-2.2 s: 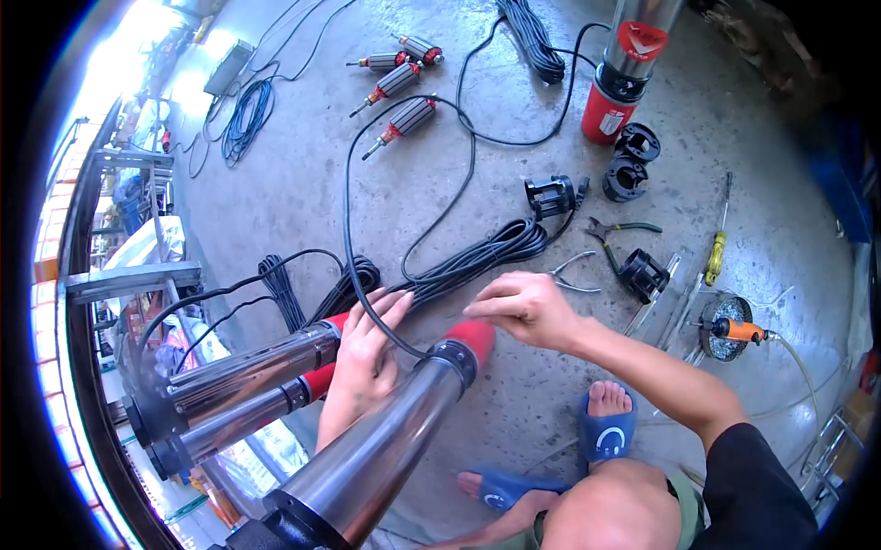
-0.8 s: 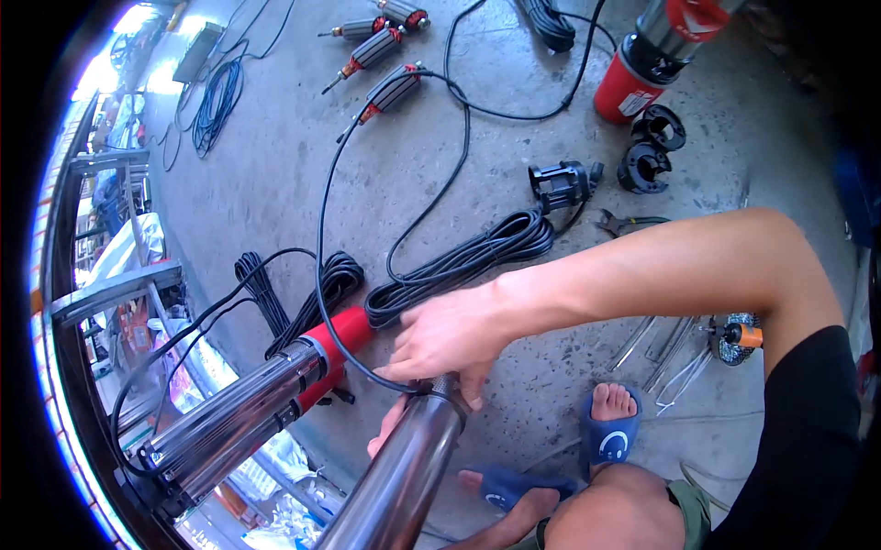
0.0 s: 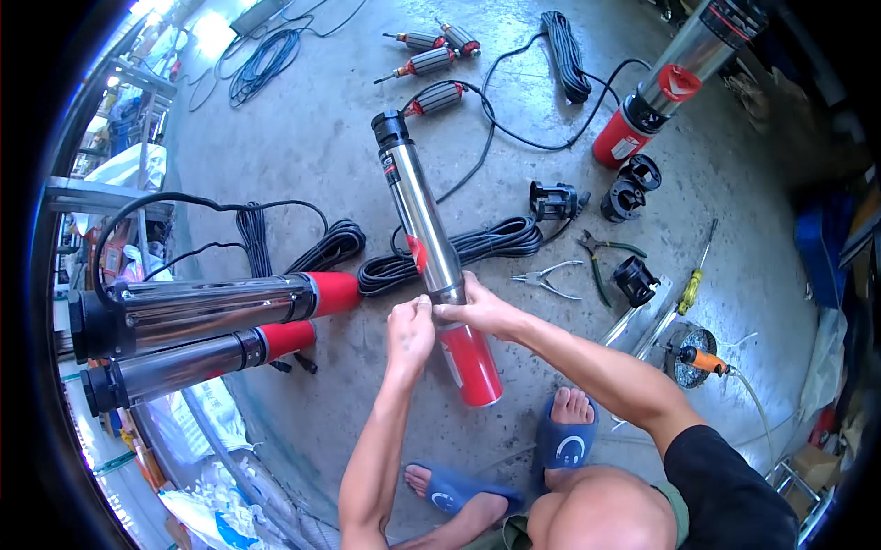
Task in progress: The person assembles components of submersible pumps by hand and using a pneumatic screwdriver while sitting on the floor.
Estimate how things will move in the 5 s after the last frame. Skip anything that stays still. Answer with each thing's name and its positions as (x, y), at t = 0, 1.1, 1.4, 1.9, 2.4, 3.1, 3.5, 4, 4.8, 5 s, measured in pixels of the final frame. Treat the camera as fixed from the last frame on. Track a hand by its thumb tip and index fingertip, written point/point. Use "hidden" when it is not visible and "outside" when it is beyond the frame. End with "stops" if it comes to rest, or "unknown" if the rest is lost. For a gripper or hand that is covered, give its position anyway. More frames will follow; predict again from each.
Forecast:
steel submersible pump with red base: (435, 261) (426, 263) (429, 267) (447, 295) (443, 266) (443, 270) (443, 268) (438, 265) (442, 270) (443, 271)
orange pneumatic screwdriver: (702, 360) (702, 360) (702, 360) (702, 360) (702, 360) (702, 360) (702, 360) (702, 364) (555, 267) (519, 271)
left hand: (426, 296)/(435, 305) (462, 320)/(431, 298) (441, 314)/(438, 297) (463, 306)/(446, 290) (470, 304)/(447, 289) (470, 304)/(446, 286) (469, 303)/(444, 285) (462, 305)/(446, 287) (469, 303)/(446, 289) (469, 301)/(443, 289)
right hand: (434, 309)/(446, 280) (444, 297)/(452, 287) (444, 297)/(453, 286) (700, 338)/(704, 335) (704, 348)/(715, 348) (473, 295)/(473, 292) (474, 287)/(482, 283) (701, 346)/(692, 357) (514, 255)/(525, 211) (487, 258)/(489, 228)

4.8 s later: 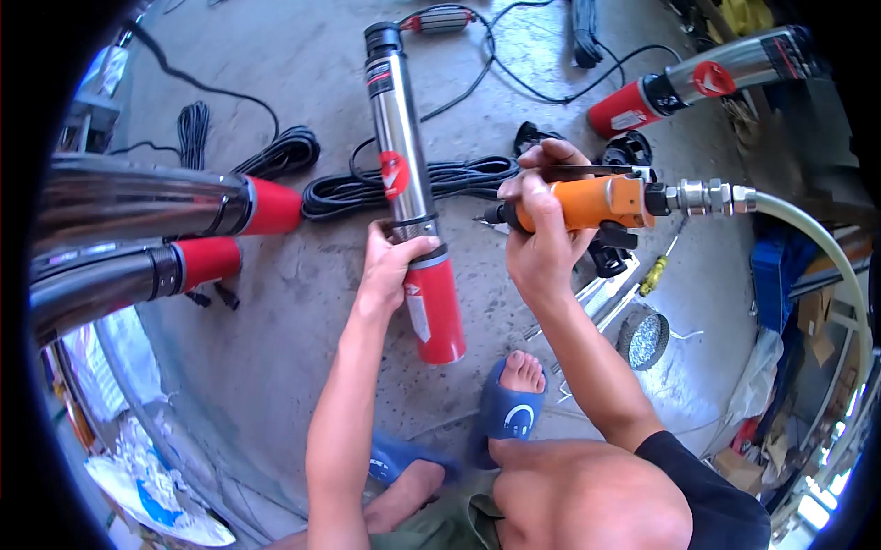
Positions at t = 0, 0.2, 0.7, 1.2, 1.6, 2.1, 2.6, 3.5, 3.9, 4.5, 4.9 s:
orange pneumatic screwdriver: (585, 203) (522, 204) (509, 204) (508, 206) (481, 222) (496, 225) (729, 267) (730, 429) (747, 419) (746, 350) (648, 328)
left hand: (435, 239)/(405, 221) (434, 237)/(402, 221) (436, 236)/(403, 219) (437, 237)/(404, 219) (437, 239)/(405, 215) (433, 242)/(405, 218) (422, 245)/(405, 220) (637, 349)/(633, 346) (647, 338)/(644, 338) (535, 258)/(551, 269) (479, 269)/(495, 261)
right hand: (527, 182)/(547, 139) (486, 183)/(495, 150) (483, 186)/(494, 160) (478, 190)/(493, 165) (464, 208)/(471, 181) (456, 216)/(471, 197) (677, 237)/(695, 213) (712, 417)/(726, 403) (735, 404)/(750, 387) (684, 324)/(706, 283) (606, 298)/(624, 254)

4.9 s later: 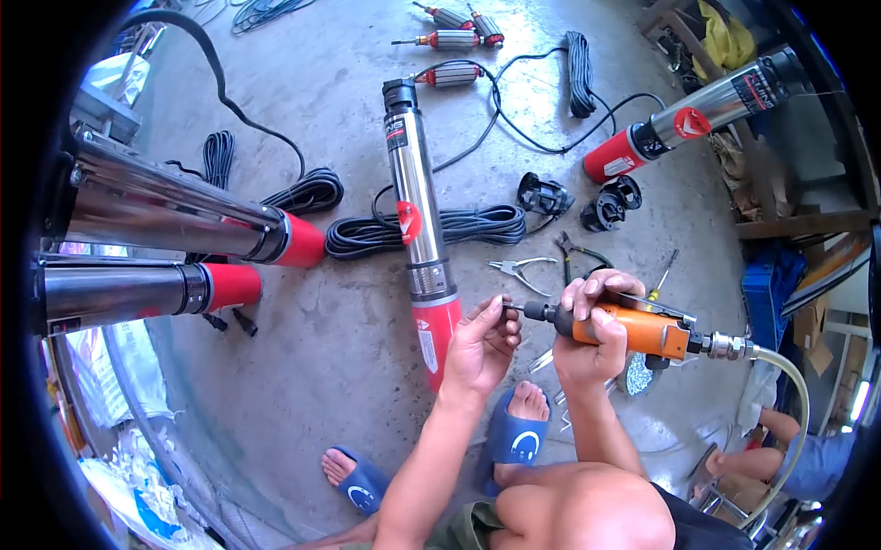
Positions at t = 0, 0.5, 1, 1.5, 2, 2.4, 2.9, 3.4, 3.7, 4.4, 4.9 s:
orange pneumatic screwdriver: (630, 330) (556, 320) (569, 319) (570, 313) (530, 298) (513, 294) (515, 292) (524, 259) (522, 267) (513, 275) (558, 277)
left hand: (490, 303)/(504, 297) (453, 288)/(459, 291) (455, 284)/(464, 293) (443, 286)/(458, 289) (435, 291)/(446, 289) (382, 267)/(393, 283) (391, 271)/(398, 288) (433, 282)/(426, 268) (435, 281)/(429, 267) (436, 284)/(434, 272) (447, 264)/(429, 268)
right hand: (600, 320)/(613, 283) (516, 307)/(528, 286) (537, 309)/(551, 281) (537, 305)/(549, 274) (489, 288)/(498, 268) (469, 283)/(481, 265) (469, 277)/(475, 261) (482, 246)/(489, 224) (480, 255)/(490, 229) (461, 271)/(460, 256) (517, 264)/(528, 241)

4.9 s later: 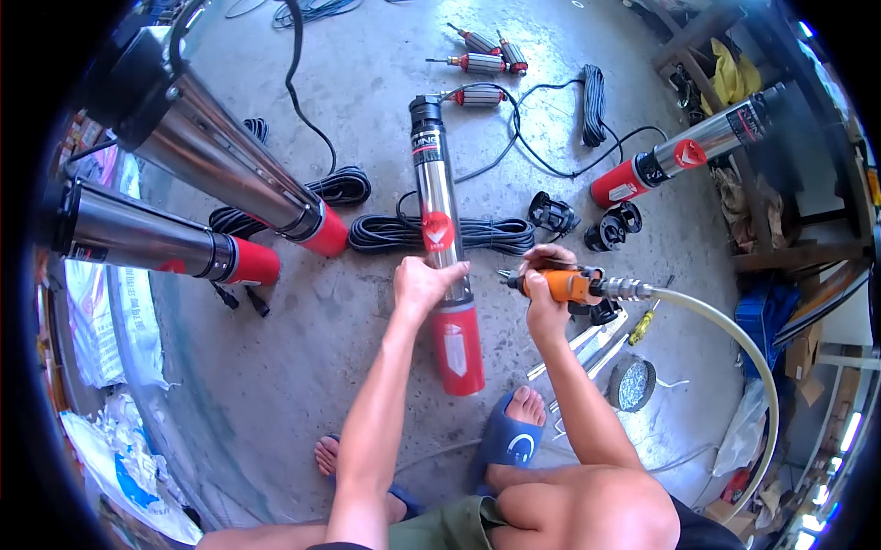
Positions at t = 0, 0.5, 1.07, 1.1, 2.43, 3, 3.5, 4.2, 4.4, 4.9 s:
steel submersible pump with red base: (442, 245) (450, 262) (450, 262) (450, 262) (450, 262) (450, 262) (450, 262) (450, 262) (450, 262) (461, 272)
orange pneumatic screwdriver: (562, 285) (528, 307) (607, 178) (606, 176) (510, 116) (507, 123) (546, 150) (469, 121) (450, 114) (440, 114)
perforated metal strainer band: (452, 289) (465, 314) (465, 314) (465, 314) (465, 314) (465, 314) (465, 314) (465, 314) (465, 314) hidden
left hand: (460, 269)/(441, 273) (396, 275)/(396, 282) (447, 211)/(459, 221) (449, 209)/(462, 218) (388, 206)/(392, 198) (390, 187)/(401, 192) (441, 181)/(449, 181) (421, 171)/(430, 167) (443, 220)/(430, 221) (490, 304)/(437, 287)
right hand: (526, 271)/(537, 251) (498, 307)/(503, 291) (559, 193)/(551, 167) (558, 192)/(550, 168) (476, 120)/(477, 113) (473, 122)/(474, 113) (515, 146)/(514, 128) (443, 123)/(442, 109) (428, 123)/(429, 111) (418, 128)/(421, 120)

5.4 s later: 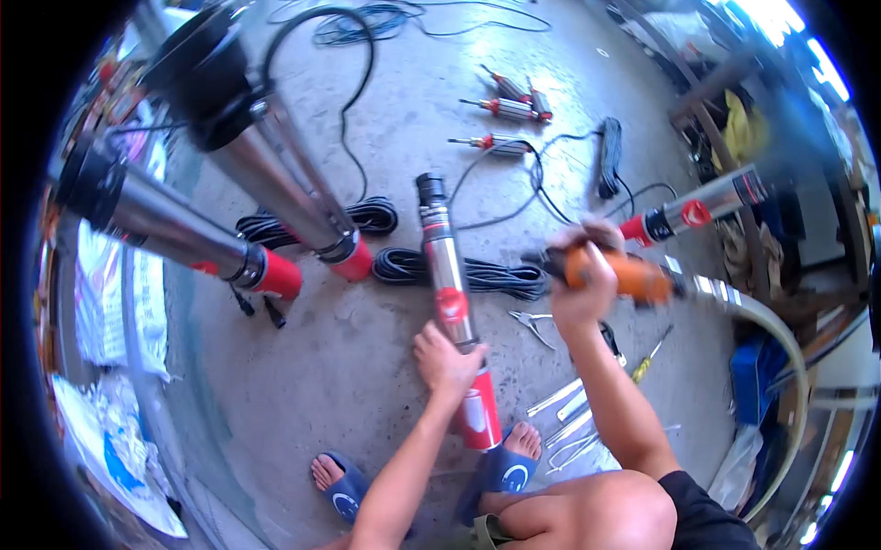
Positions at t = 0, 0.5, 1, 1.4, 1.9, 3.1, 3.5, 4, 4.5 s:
steel submersible pump with red base: (453, 311) (401, 325) (436, 343) (445, 334) stops
orange pneumatic screwdriver: (615, 274) (562, 466) (553, 470) (558, 467) (568, 452) stops
long steel cable guard strip: (557, 397) (557, 397) (557, 397) (557, 397) (562, 393) (528, 355) (541, 310) (584, 154) (469, 200)
left hand: (473, 348)/(428, 326) (430, 353)/(389, 335) (458, 374)/(439, 355) (461, 361)/(434, 336) (542, 410)/(533, 409) (566, 310)/(562, 302) (528, 168)/(536, 162) (526, 167)/(510, 182) (467, 198)/(468, 205)
right hand: (576, 249)/(572, 225) (567, 454)/(540, 462) (551, 459)/(535, 478) (551, 457)/(539, 480) (613, 384)/(594, 390) (567, 298)/(569, 296) (545, 310)/(537, 319) (590, 134)/(585, 136) (459, 227)/(469, 224)

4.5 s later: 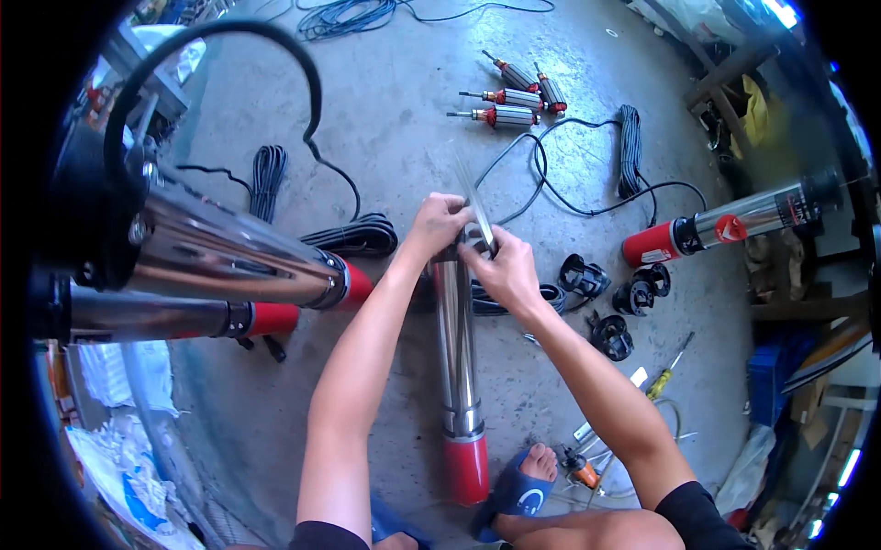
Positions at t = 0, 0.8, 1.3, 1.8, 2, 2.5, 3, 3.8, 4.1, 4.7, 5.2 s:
long steel cable guard strip: (475, 209) (472, 244) (465, 328) (456, 329) (456, 347) (458, 357) (458, 354) (460, 356) (471, 350) stops
left hand: (473, 209)/(474, 217) (468, 197)/(471, 210) (470, 196)/(471, 210) (461, 293)/(433, 290) (461, 291)/(427, 282) (466, 287)/(428, 275) (465, 288)/(428, 276) (465, 286)/(429, 274) (472, 287)/(433, 263) stops
right hand: (464, 248)/(477, 242) (478, 274)/(490, 264) (464, 353)/(482, 321) (457, 357)/(475, 318) (560, 390)/(565, 374) (640, 445)/(643, 445) (650, 406)/(650, 401) (642, 381)/(638, 388) (503, 273)/(502, 275) (468, 235)/(471, 229) (449, 258)/(451, 248)

